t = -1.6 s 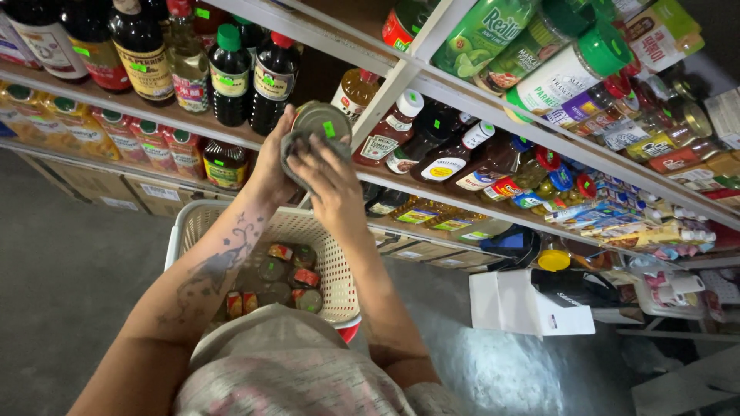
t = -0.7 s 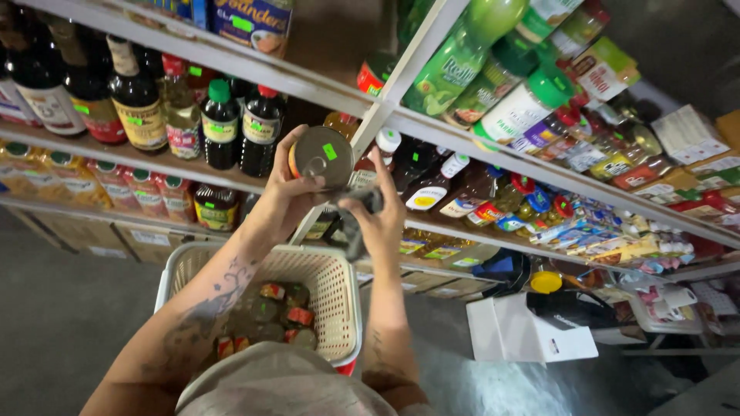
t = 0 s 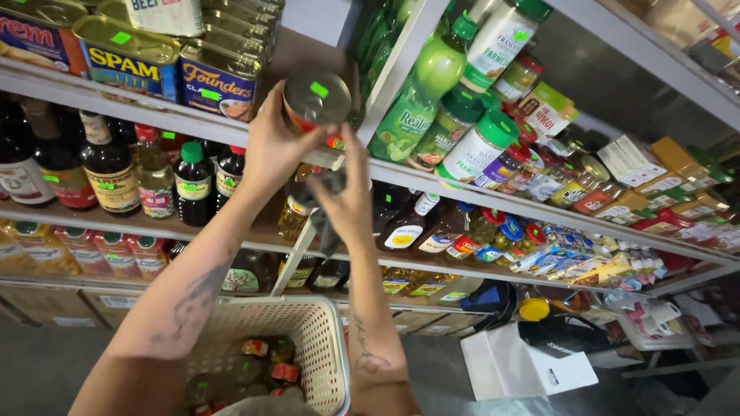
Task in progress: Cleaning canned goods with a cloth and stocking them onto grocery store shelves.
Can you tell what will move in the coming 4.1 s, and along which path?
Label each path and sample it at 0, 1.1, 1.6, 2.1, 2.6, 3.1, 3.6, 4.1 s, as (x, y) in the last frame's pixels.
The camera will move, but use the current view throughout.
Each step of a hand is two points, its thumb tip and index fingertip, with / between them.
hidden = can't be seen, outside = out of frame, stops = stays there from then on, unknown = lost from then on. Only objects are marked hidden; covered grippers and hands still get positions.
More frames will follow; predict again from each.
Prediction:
gray cloth: (326, 202) (394, 196) (381, 174) (379, 176) (387, 197) (382, 200) (380, 202) (376, 206)
red-labeled can with green sticker: (316, 102) (343, 104) (344, 94) (345, 102) (339, 104) (337, 105) (336, 104) (342, 100)
left hand: (342, 133)/(296, 86) (363, 104)/(345, 89) (347, 89)/(338, 87) (341, 96)/(333, 97) (336, 117)/(331, 119) (340, 135)/(342, 106) (321, 125)/(328, 129) (333, 90)/(312, 116)
right hand: (304, 172)/(345, 123) (368, 172)/(373, 129) (362, 143)/(377, 151) (365, 146)/(380, 154) (374, 167)/(374, 160) (369, 171)/(372, 164) (364, 178)/(365, 159) (365, 179)/(366, 150)

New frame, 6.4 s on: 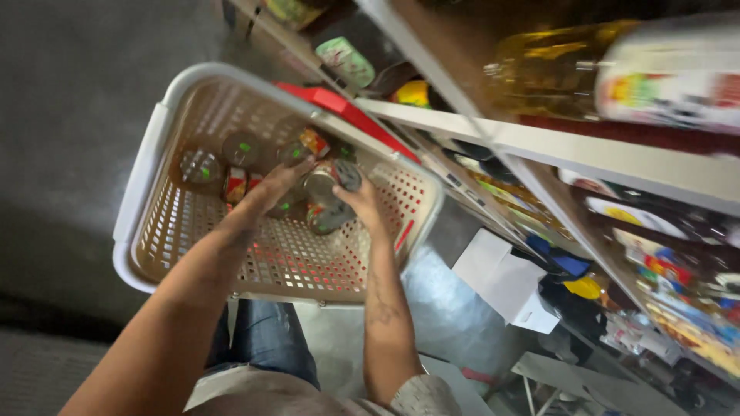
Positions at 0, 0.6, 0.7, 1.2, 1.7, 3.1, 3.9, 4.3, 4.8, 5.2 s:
gray cloth: (340, 196) (464, 208) (560, 230) (600, 354) outside (667, 373) (613, 358) outside (703, 295) (694, 301)
red-labeled can with green sticker: (320, 185) (504, 371) outside hidden hidden hidden hidden hidden hidden hidden
left hand: (309, 179)/(316, 165) (464, 173)/(487, 155) (538, 181)/(536, 177) outside outside (695, 380)/outside (685, 381)/outside (569, 402)/outside (580, 360)/outside (564, 354)/outside
right hand: (327, 186)/(340, 163) (480, 217)/(512, 160) (617, 231)/(660, 157) outside outside (631, 379)/(684, 398) (604, 365)/(621, 375) outside (653, 314)/(695, 313) (650, 316)/(698, 316)

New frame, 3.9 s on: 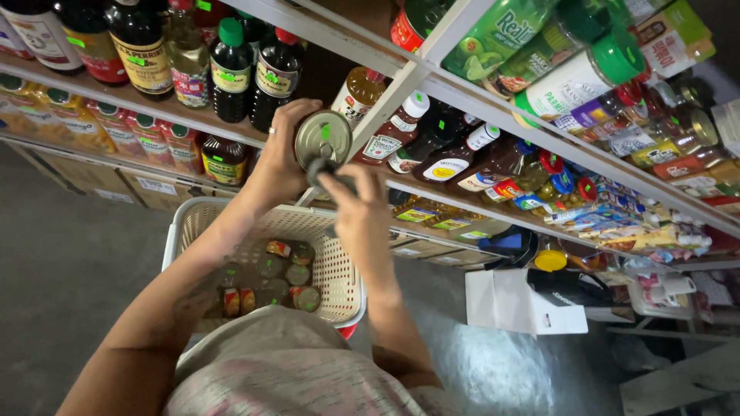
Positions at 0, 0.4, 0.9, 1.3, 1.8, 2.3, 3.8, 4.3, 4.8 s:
gray cloth: (325, 177) (358, 148) (365, 153) (368, 157) (357, 158) (345, 211) (349, 170) (359, 193) (369, 197)
red-labeled can with green sticker: (323, 139) (335, 164) (336, 156) (338, 161) (337, 173) (317, 144) (341, 162) (347, 157) (362, 156)
left hand: (331, 164)/(319, 107) (335, 206)/(339, 128) (340, 196)/(342, 127) (340, 200)/(341, 130) (333, 207)/(341, 139) (331, 173)/(316, 114) (352, 196)/(327, 107) (360, 196)/(327, 106) (373, 190)/(348, 124)
right hand: (341, 188)/(322, 176) (369, 161)/(350, 150) (374, 174)/(361, 158) (377, 176)/(363, 158) (374, 164)/(363, 143) (341, 192)/(336, 184) (367, 158)/(372, 134) (396, 146)/(393, 133) (399, 150)/(415, 140)

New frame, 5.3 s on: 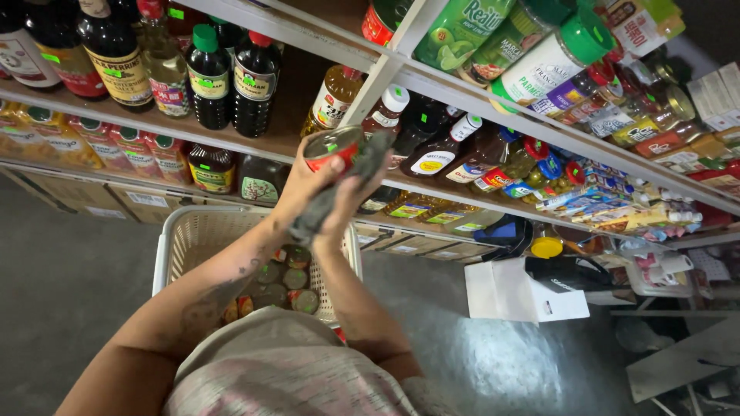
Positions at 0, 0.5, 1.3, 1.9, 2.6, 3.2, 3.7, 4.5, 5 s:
gray cloth: (341, 188) (351, 205) (334, 182) (348, 187) (355, 164) (357, 207) (365, 137) (348, 203) (342, 129)
red-labeled can with green sticker: (333, 151) (354, 163) (315, 146) (317, 141) (344, 156) (345, 154) (343, 146) (356, 145) (337, 166)
left hand: (346, 170)/(334, 135) (353, 195)/(334, 122) (332, 179)/(285, 89) (335, 161)/(296, 100) (338, 152)/(333, 135) (359, 208)/(327, 96) (334, 133)/(348, 132) (369, 198)/(345, 105) (337, 198)/(348, 131)
right hand: (352, 167)/(379, 141) (394, 160)/(375, 140) (338, 168)/(337, 156) (351, 171)/(349, 155) (366, 147)/(372, 121) (375, 147)/(376, 142) (373, 136)/(382, 106) (384, 131)/(392, 127) (340, 127)/(340, 105)

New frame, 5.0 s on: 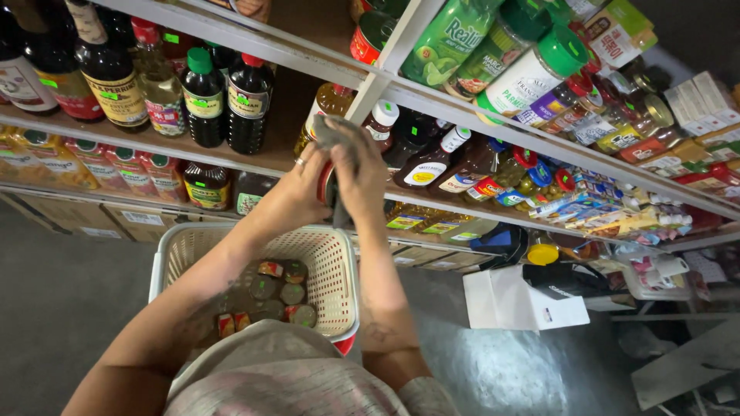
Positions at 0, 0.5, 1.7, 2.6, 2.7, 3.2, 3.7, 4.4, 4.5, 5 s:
gray cloth: (332, 144) (322, 158) (360, 140) (344, 208) (351, 202) (376, 156) (356, 137) (394, 119) (403, 121) outside
red-labeled can with green sticker: (328, 180) (316, 138) (344, 167) (350, 152) (347, 149) (340, 136) (349, 19) outside outside outside
left hand: (330, 212)/(338, 146) (334, 164)/(308, 105) (337, 181)/(337, 138) (361, 197)/(336, 97) (364, 204)/(318, 94) (363, 176)/(329, 99) (380, 57)/outside outside outside outside
right hand: (329, 143)/(330, 122) (307, 184)/(307, 162) (384, 135)/(359, 123) (387, 154)/(378, 138) (388, 160)/(372, 137) (383, 131)/(394, 122) (331, 105)/(383, 58) (377, 100)/(397, 66) (385, 90)/(405, 80) outside

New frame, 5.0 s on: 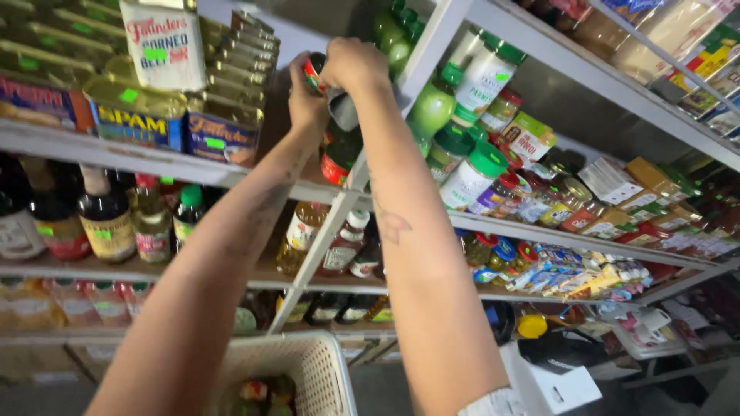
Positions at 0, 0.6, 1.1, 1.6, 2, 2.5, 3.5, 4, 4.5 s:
gray cloth: (345, 111) hidden hidden hidden (347, 154) (393, 227) (287, 409) outside (271, 373)
red-labeled can with green sticker: (317, 74) (329, 87) hidden hidden hidden hidden hidden hidden hidden
red-labeled can with green sticker: outside outside outside outside outside outside outside outside (246, 363)
left hand: (328, 94)/(308, 57) (301, 50)/(317, 66) (306, 57)/(320, 85) (312, 75)/(324, 103) (311, 77)/(329, 100) (318, 82)/(323, 116) (227, 402)/(229, 400) outside (251, 354)/(259, 367)
right hand: (333, 84)/(338, 74) (328, 94)/(339, 89) (357, 104)/(362, 97) (355, 126)/(364, 117) (337, 118)/(340, 121) (373, 209)/(367, 183) (264, 397)/(278, 381) outside (251, 386)/(260, 351)

